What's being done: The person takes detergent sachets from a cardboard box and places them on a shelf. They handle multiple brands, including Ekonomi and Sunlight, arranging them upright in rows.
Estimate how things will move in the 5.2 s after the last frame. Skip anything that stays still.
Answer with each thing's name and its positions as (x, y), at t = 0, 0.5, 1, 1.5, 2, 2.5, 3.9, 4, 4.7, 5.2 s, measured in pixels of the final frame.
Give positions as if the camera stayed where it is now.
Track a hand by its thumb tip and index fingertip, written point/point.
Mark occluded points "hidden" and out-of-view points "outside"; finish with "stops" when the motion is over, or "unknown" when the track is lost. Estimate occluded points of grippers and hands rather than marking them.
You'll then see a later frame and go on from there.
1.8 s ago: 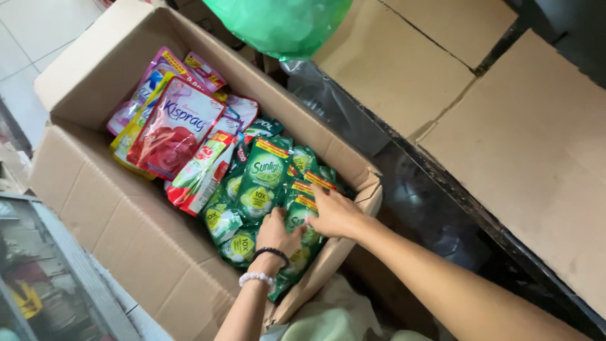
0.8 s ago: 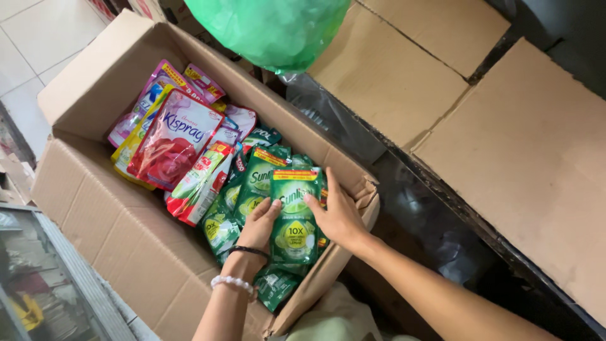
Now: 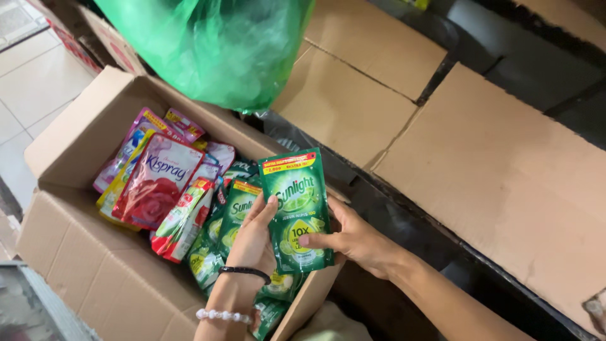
green Sunlight detergent pouch: (296, 211) (324, 176) (365, 137) (420, 101) (446, 98) (467, 85) (510, 84) (515, 86) outside outside
left hand: (273, 198)/(281, 183) (296, 160)/(306, 148) (332, 118)/(344, 108) (392, 84)/(401, 71) (422, 80)/(429, 66) (442, 62)/(452, 48) (481, 62)/(498, 52) (486, 63)/(504, 61) (595, 30)/outside outside
right hand: (302, 241)/(302, 197) (347, 212)/(343, 178) (400, 178)/(390, 173) (472, 144)/(446, 146) (500, 148)/(488, 159) (526, 136)/(511, 144) (559, 136)/(547, 146) (568, 137)/(554, 139) outside outside

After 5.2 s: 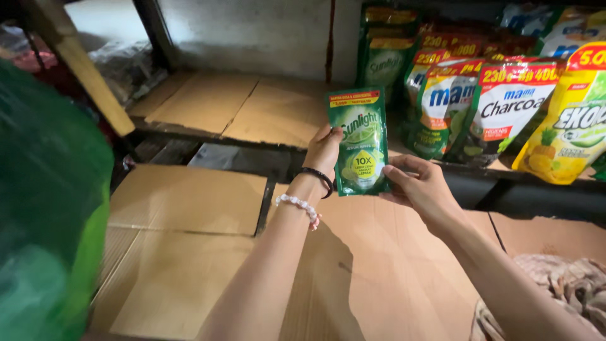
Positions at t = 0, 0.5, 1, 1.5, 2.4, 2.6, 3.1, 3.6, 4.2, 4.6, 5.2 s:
green Sunlight detergent pouch: (358, 141) (369, 113) (371, 91) (378, 88) (393, 80) (394, 80) (394, 79) (393, 77) (394, 82) stops
left hand: (340, 128)/(347, 123) (351, 94)/(360, 90) (355, 73)/(359, 72) (361, 74)/(361, 69) (375, 83)/(373, 75) (369, 88)/(368, 80) (371, 87)/(363, 89) (370, 111)/(362, 107) (368, 127)/(368, 123) (364, 176)/(366, 135) (355, 187)/(364, 145)
right hand: (387, 168)/(380, 167) (393, 133)/(388, 133) (385, 120)/(393, 112) (376, 119)/(387, 110) (378, 117)/(385, 122) (374, 112)/(381, 106) (374, 112)/(383, 94) (376, 116)/(378, 100) (381, 139)/(373, 120) (377, 176)/(376, 137) (369, 197)/(372, 143)

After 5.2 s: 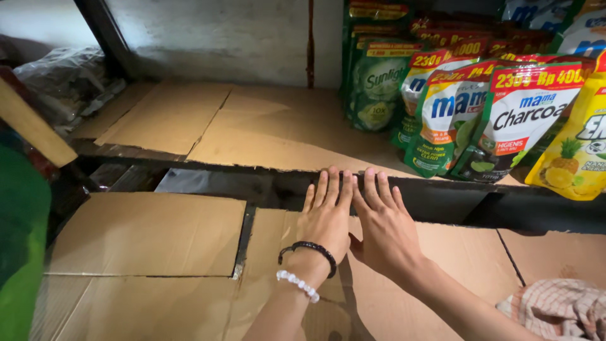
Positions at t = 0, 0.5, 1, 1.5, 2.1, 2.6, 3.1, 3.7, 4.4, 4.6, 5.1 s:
left hand: (336, 225)/(345, 174) (340, 220)/(345, 172) (352, 235)/(343, 176) (336, 270)/(321, 212) outside/(247, 319) outside outside outside outside outside outside
right hand: (353, 239)/(354, 174) (348, 239)/(352, 177) (348, 248)/(347, 180) (338, 279)/(330, 219) outside/(243, 331) outside outside outside outside outside outside

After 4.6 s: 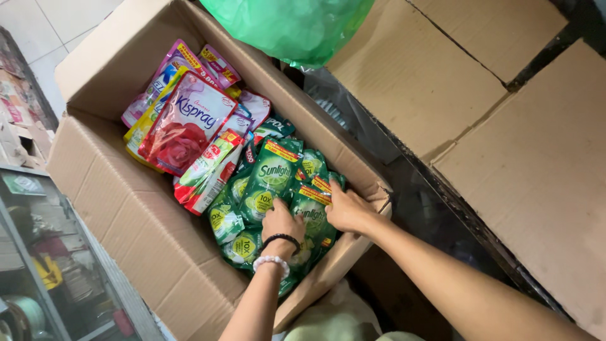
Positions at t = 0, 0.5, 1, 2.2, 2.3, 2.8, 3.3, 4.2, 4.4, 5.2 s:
green Sunlight detergent pouch: (309, 224) (313, 225) (316, 201) (543, 209) (563, 212) outside outside outside outside outside
left hand: (301, 216)/(282, 207) (313, 212)/(298, 198) (301, 179)/(310, 171) (515, 164)/(520, 155) (534, 164)/(538, 159) outside outside outside outside outside
right hand: (328, 209)/(336, 178) (326, 199)/(326, 180) (334, 198)/(323, 195) (573, 202)/(544, 185) (594, 206)/(562, 191) outside outside outside outside outside

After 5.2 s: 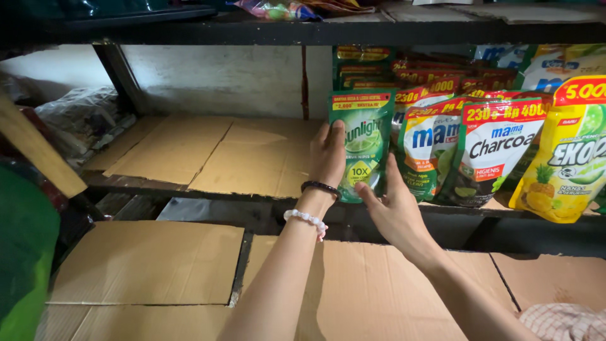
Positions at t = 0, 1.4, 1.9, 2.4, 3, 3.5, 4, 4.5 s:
green Sunlight detergent pouch: (360, 146) (368, 122) (367, 117) (370, 119) (367, 128) stops
left hand: (339, 121)/(350, 124) (353, 103)/(341, 99) (350, 142)/(342, 122) (347, 148)/(344, 133) (334, 156)/(319, 135) (333, 214)/(332, 181) (336, 244)/(336, 192) (336, 243)/(336, 191)
right hand: (360, 190)/(393, 158) (357, 172)/(371, 168) (355, 179)/(368, 161) (351, 179)/(360, 165) (348, 179)/(361, 160) (353, 219)/(360, 180) (342, 251)/(347, 193) (345, 260)/(347, 196)

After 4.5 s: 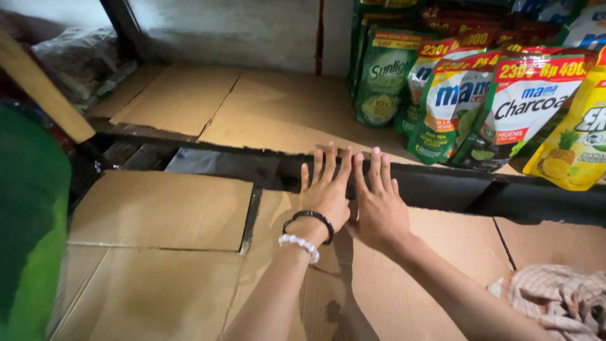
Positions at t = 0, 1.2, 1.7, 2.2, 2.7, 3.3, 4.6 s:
left hand: (344, 203)/(349, 149) (342, 232)/(339, 186) (296, 300)/(301, 270) outside outside outside outside
right hand: (352, 220)/(361, 155) (344, 243)/(347, 184) (307, 304)/(296, 257) outside outside outside outside

